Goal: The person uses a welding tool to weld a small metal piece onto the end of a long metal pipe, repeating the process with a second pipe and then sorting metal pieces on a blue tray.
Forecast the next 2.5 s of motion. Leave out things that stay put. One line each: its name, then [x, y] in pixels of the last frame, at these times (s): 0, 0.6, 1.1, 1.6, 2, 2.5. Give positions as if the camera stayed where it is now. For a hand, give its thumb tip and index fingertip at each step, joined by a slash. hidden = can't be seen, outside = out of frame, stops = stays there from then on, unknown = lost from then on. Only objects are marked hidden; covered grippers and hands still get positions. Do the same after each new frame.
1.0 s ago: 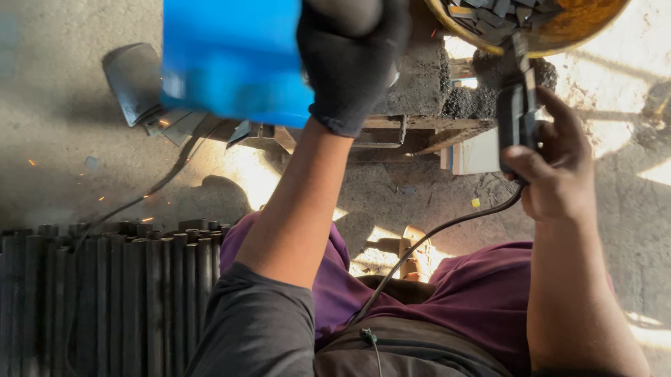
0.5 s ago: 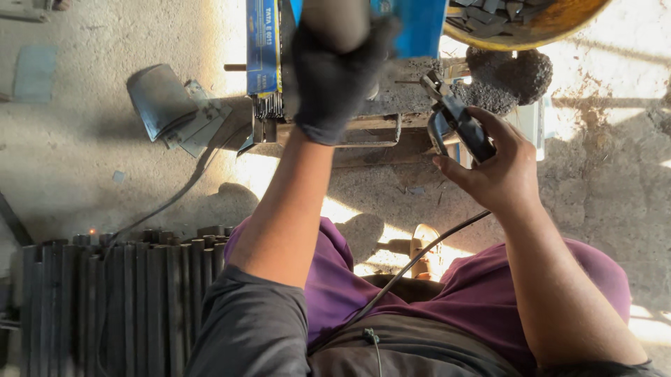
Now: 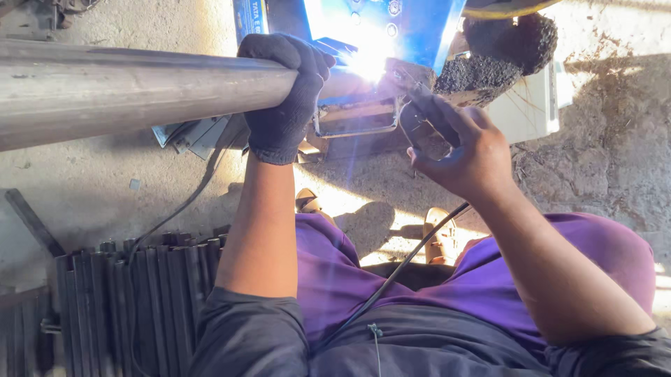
long steel pipe: [168, 88] [173, 89] [175, 90] [169, 85] [172, 82] [145, 65]
black welding electrode holder with cable: [430, 113] [431, 115] [430, 114] [428, 116] [432, 117] outside
left hand: [323, 69]/[292, 57] [318, 67]/[284, 58] [313, 61]/[283, 54] [313, 61]/[277, 52] [314, 59]/[282, 51] [304, 73]/[279, 43]
right hand: [415, 156]/[439, 97] [415, 156]/[440, 98] [413, 155]/[441, 98] [412, 158]/[438, 104] [414, 157]/[441, 105] outside

